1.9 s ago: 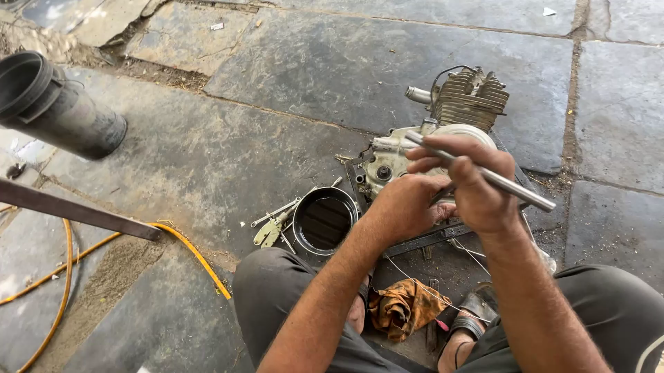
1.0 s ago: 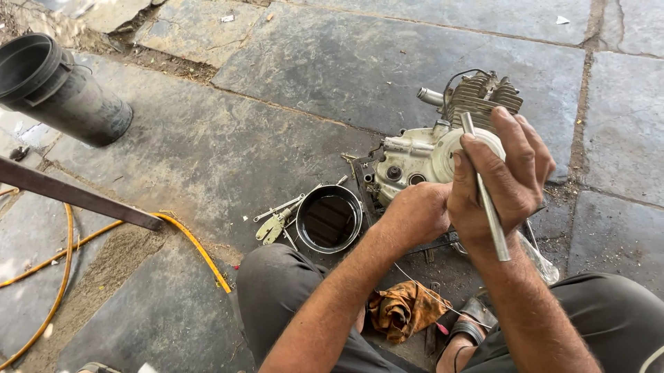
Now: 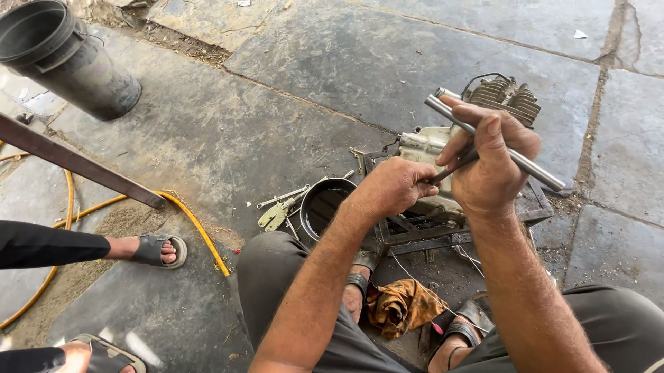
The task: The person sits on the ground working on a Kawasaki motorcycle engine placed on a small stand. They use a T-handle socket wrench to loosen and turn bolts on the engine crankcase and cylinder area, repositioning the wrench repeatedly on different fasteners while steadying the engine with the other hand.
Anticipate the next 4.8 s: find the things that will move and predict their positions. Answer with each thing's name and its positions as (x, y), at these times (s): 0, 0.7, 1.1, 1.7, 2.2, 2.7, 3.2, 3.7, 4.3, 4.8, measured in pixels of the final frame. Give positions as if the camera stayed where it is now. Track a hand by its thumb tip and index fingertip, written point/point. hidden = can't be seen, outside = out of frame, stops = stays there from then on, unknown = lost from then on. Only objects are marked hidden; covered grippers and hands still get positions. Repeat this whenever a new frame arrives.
steel T-handle socket wrench: (486, 147) (466, 138) (461, 166) (446, 152) (446, 155) (444, 161) (472, 156) (469, 165) (464, 162) (481, 167)
left hand: (437, 193)/(435, 182) (437, 191)/(434, 175) (438, 194)/(441, 169) (439, 187)/(436, 173) (439, 176)/(423, 173) (434, 190)/(429, 181) (438, 196)/(427, 182) (436, 200)/(441, 178) (435, 198)/(443, 181) (442, 195)/(432, 186)
right hand: (497, 118)/(458, 118) (444, 120)/(434, 102) (437, 183)/(423, 154) (432, 174)/(427, 147) (416, 162)/(432, 161) (428, 177)/(426, 166) (433, 172)/(429, 162) (436, 182)/(432, 168) (439, 183)/(430, 167) (428, 193)/(441, 160)

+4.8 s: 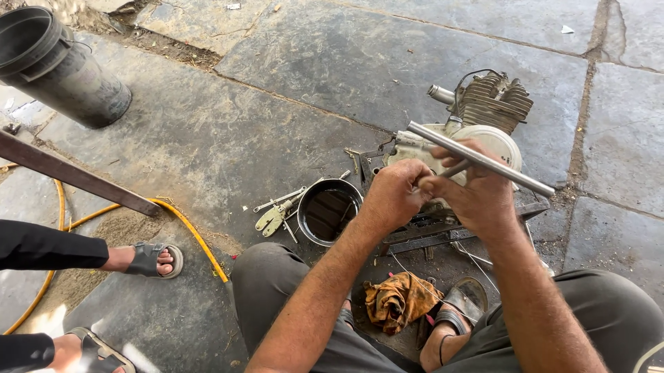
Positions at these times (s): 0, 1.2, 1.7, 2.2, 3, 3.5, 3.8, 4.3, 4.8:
steel T-handle socket wrench: (474, 161) (464, 165) (471, 161) (466, 160) (434, 170) (445, 165) (444, 152) (435, 135) (444, 151)
left hand: (437, 190)/(427, 181) (439, 198)/(443, 165) (439, 193)/(431, 180) (439, 191)/(433, 181) (437, 196)/(423, 179) (437, 192)/(442, 183) (433, 189)/(444, 176) (439, 175)/(439, 162) (443, 183)/(441, 170)
right hand: (423, 188)/(435, 155) (425, 178)/(434, 173) (439, 183)/(430, 169) (454, 191)/(435, 145) (424, 175)/(433, 173) (469, 182)/(449, 137) (469, 158)/(462, 104) (438, 141)/(445, 99) (426, 172)/(426, 125)

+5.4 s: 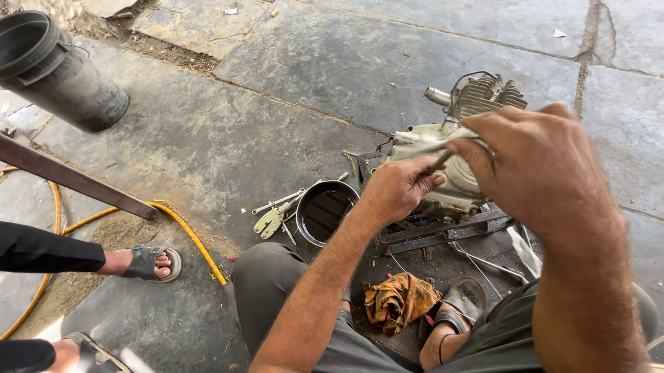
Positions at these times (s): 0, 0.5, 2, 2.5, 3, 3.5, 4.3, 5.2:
steel T-handle socket wrench: (454, 146) (472, 160) (446, 146) (456, 149) (425, 119) (426, 122) (425, 142) (425, 132)
left hand: (444, 180)/(441, 168) (447, 188)/(444, 177) (442, 183)/(441, 167) (438, 184)/(438, 176) (428, 158)/(419, 145) (427, 160)/(420, 144) (426, 169)/(419, 157) (427, 166)/(422, 147)
right hand: (439, 153)/(444, 126) (484, 155)/(453, 136) (428, 149)/(446, 132) (431, 149)/(463, 125) (402, 128)/(418, 111) (406, 132)/(415, 107) (414, 159)/(407, 130) (410, 147)/(402, 118)

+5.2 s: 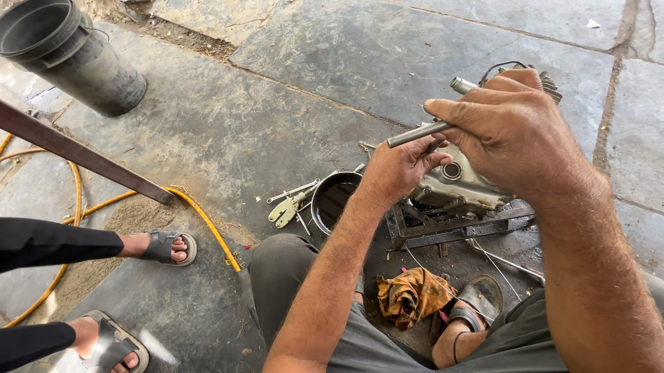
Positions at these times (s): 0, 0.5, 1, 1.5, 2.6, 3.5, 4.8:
steel T-handle socket wrench: (451, 125) (449, 129) (449, 126) (452, 128) (456, 113) (464, 125) (464, 114)
left hand: (450, 162)/(445, 142) (448, 162)/(443, 145) (450, 162)/(446, 143) (452, 160)/(441, 145) (454, 146)/(446, 139) (476, 146)/(460, 134) (475, 141)/(457, 138)
right hand: (437, 140)/(430, 110) (441, 146)/(426, 117) (441, 144)/(430, 113) (446, 140)/(434, 123) (483, 109)/(451, 87) (488, 105)/(437, 100) (473, 127)/(474, 89)

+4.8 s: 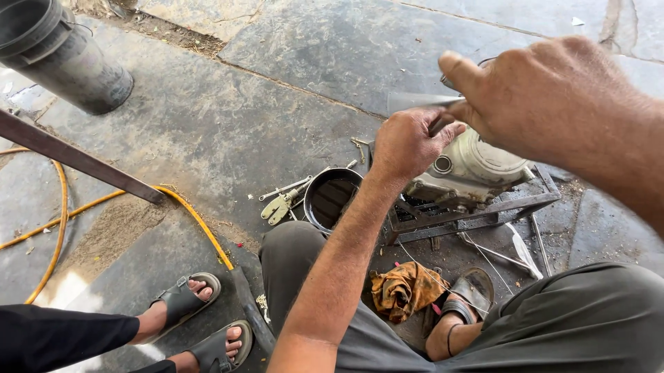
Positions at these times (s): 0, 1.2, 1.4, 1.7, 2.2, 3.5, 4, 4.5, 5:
steel T-handle socket wrench: (454, 103) (453, 103) (439, 103) (438, 98) (443, 111) (446, 103) (443, 104) (443, 107) (436, 103)
left hand: (465, 129)/(448, 128) (460, 131)/(439, 128) (451, 125)/(438, 122) (453, 129)/(432, 123) (457, 132)/(437, 129) (452, 132)/(433, 131) (453, 126)/(434, 123) (458, 132)/(435, 131) (450, 129)/(437, 121)
right hand: (464, 113)/(465, 76) (483, 113)/(423, 71) (490, 115)/(451, 74) (461, 114)/(484, 86) (475, 116)/(402, 83) (469, 128)/(477, 107) (462, 102)/(425, 80) (473, 112)/(452, 86) (463, 120)/(454, 92)

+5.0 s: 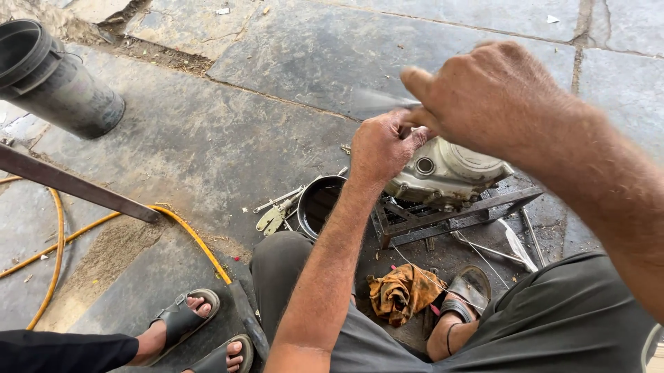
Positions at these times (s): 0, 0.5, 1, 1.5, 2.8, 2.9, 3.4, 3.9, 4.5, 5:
steel T-handle socket wrench: (415, 106) (408, 127) (425, 112) (432, 112) (418, 114) (420, 118) (417, 118) (413, 112) (413, 118) (411, 119)
left hand: (432, 130)/(419, 123) (429, 138)/(412, 137) (443, 137)/(421, 131) (444, 138)/(423, 128) (440, 138)/(422, 140) (437, 136)/(416, 131) (435, 139)/(418, 129) (427, 138)/(411, 133) (434, 137)/(418, 120) (429, 134)/(417, 123)
right hand: (441, 120)/(430, 94) (425, 113)/(392, 70) (427, 117)/(408, 83) (431, 110)/(394, 63) (435, 117)/(408, 92) (431, 119)/(392, 97) (443, 132)/(416, 101) (433, 140)/(442, 108) (441, 119)/(428, 99) (425, 127)/(398, 95)

